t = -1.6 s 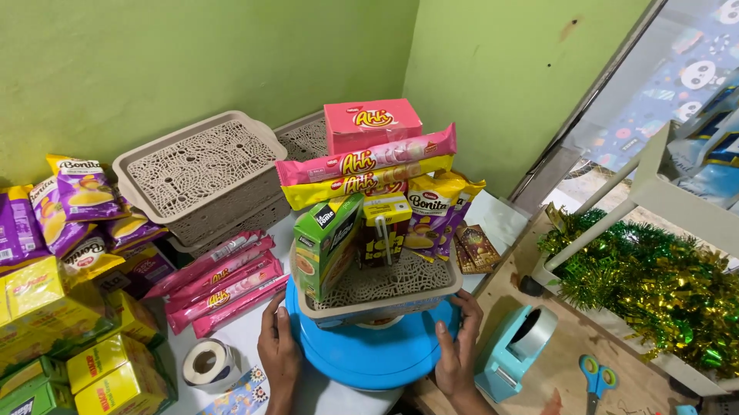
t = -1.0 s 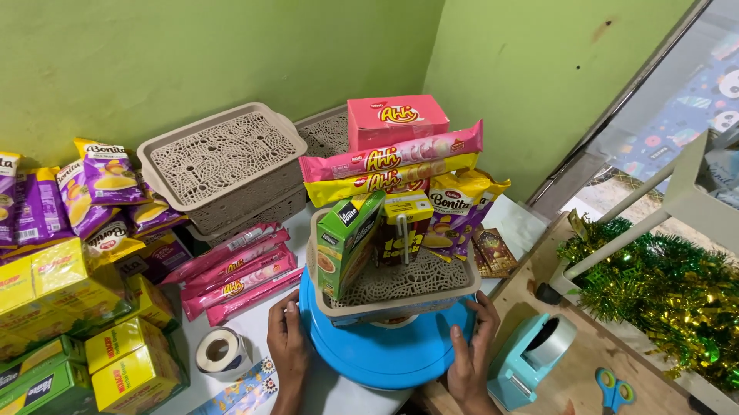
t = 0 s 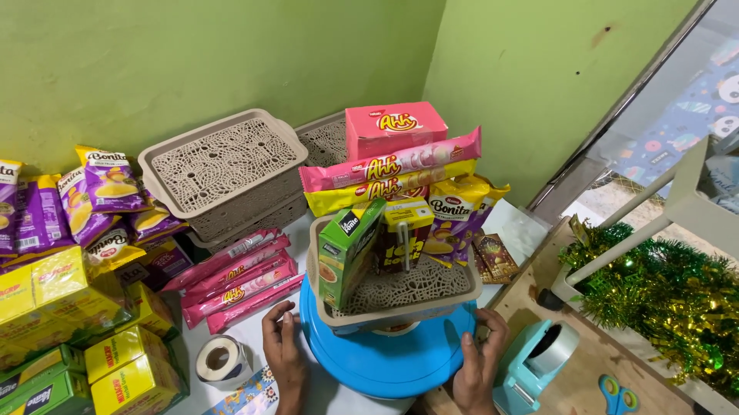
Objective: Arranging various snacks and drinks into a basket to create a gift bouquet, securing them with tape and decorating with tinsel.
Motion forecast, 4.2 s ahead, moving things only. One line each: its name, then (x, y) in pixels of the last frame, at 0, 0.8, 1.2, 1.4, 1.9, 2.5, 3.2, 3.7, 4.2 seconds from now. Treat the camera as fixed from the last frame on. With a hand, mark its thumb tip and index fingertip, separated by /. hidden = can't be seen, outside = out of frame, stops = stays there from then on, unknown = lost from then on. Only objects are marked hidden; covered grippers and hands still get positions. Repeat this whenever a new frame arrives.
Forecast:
beige basket filled with snacks: (393, 240) (399, 238) (402, 239) (403, 239) (406, 241) (421, 243) (413, 261) (400, 264) (381, 260)
right hand: (469, 333)/(477, 312) (466, 336)/(481, 313) (469, 335)/(480, 312) (470, 334)/(480, 311) (469, 334)/(481, 311) (477, 336)/(484, 312) (499, 340)/(488, 319) stops

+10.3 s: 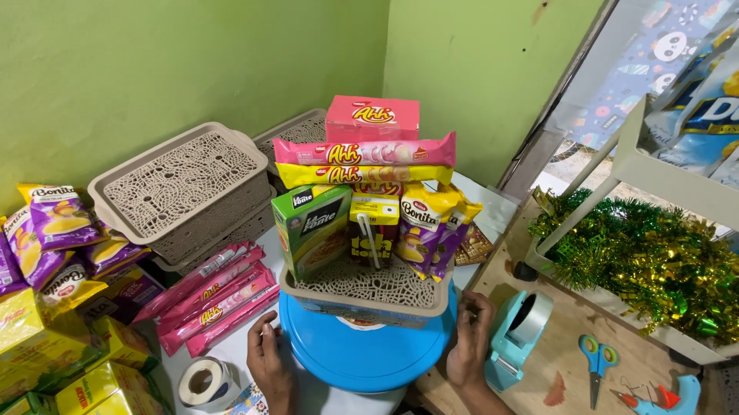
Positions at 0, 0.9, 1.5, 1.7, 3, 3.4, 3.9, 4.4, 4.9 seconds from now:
left hand: (265, 327)/(274, 316) (264, 327)/(276, 316) (262, 328)/(278, 322) (263, 327)/(274, 314) (263, 328)/(276, 318) (263, 328)/(276, 324) (258, 330)/(272, 330) (358, 191)/(358, 173) (384, 129)/(379, 123)
right hand: (466, 314)/(465, 295) (461, 316)/(462, 292) (457, 316)/(461, 291) (462, 318)/(462, 295) (455, 315)/(456, 290) (452, 316)/(456, 290) stops

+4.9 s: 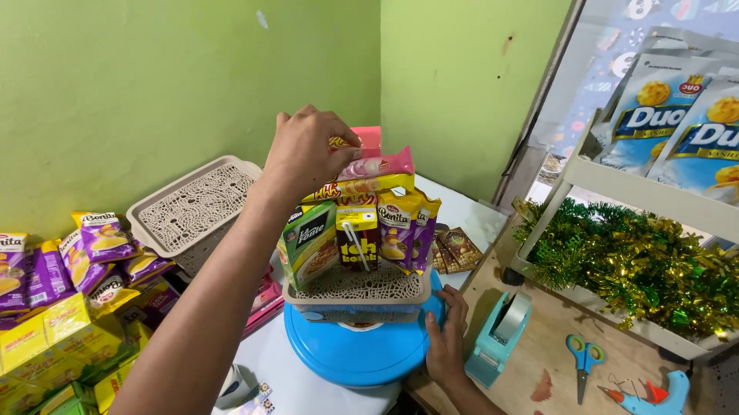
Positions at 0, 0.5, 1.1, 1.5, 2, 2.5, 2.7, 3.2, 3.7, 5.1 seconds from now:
left hand: (359, 150)/(356, 145) (368, 189)/(359, 144) (358, 247)/(329, 198) (360, 367)/(344, 340) (364, 381)/(345, 351) (486, 391)/(471, 346) (489, 402)/(478, 358) outside/(444, 410) outside/(452, 413) outside/(481, 411)
right hand: (433, 312)/(437, 292) (432, 313)/(438, 291) (429, 317)/(437, 293) (455, 355)/(465, 312) (527, 373)/(546, 343) (528, 366)/(538, 333) (532, 366)/(540, 334) (494, 318)/(499, 302) (469, 300)/(470, 285) (515, 297)/(518, 280)

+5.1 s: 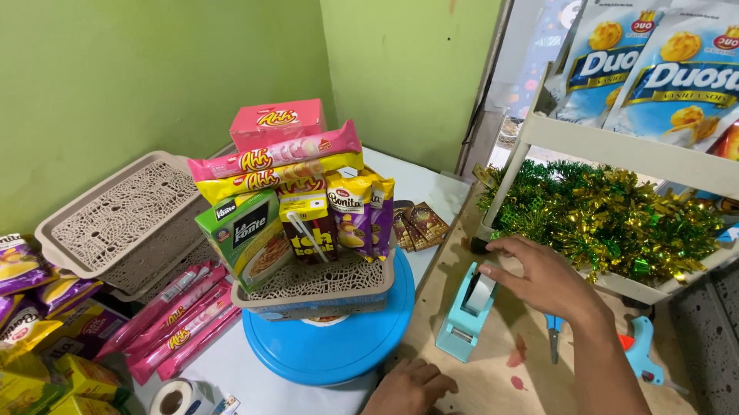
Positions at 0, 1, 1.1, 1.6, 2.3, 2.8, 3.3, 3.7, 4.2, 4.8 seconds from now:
maroon and gold greeting card: (426, 224) (426, 224) (426, 224) (426, 224) (426, 224) (426, 224) (426, 224) (428, 225) (432, 231) (452, 228)
left hand: (464, 411)/(458, 390) (479, 337)/(461, 318) (476, 333)/(459, 319) (468, 320)/(460, 330) (470, 326)/(463, 323) (480, 380)/(445, 332) (470, 379)/(445, 336) (471, 384)/(449, 333) (470, 387)/(448, 334) (391, 351)/(379, 321)
right hand: (482, 270)/(484, 251) (478, 284)/(477, 257) (479, 285)/(477, 258) (470, 272)/(474, 250) (488, 273)/(487, 244) (508, 280)/(498, 253) (474, 267)/(479, 251) (419, 224)/(431, 207) (431, 229)/(432, 223) (461, 240)/(464, 227)

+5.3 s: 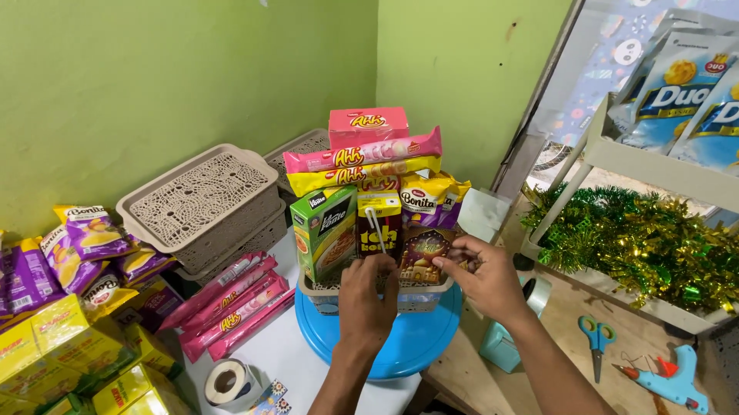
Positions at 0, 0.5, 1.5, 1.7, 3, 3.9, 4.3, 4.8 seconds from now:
maroon and gold greeting card: (424, 256) (420, 259) (463, 243) stops
left hand: (395, 273)/(392, 266) (398, 276)/(392, 264) (401, 288)/(392, 270) (405, 283)/(395, 264) outside/(433, 390) outside/(422, 384) (429, 411)/(417, 391) outside/(427, 394)
right hand: (438, 264)/(444, 253) (438, 267)/(445, 244) (521, 264)/(517, 250) (451, 279)/(443, 268) (656, 251)/(692, 228) (592, 213)/(597, 185) (587, 211)/(613, 184) (621, 206)/(624, 201)

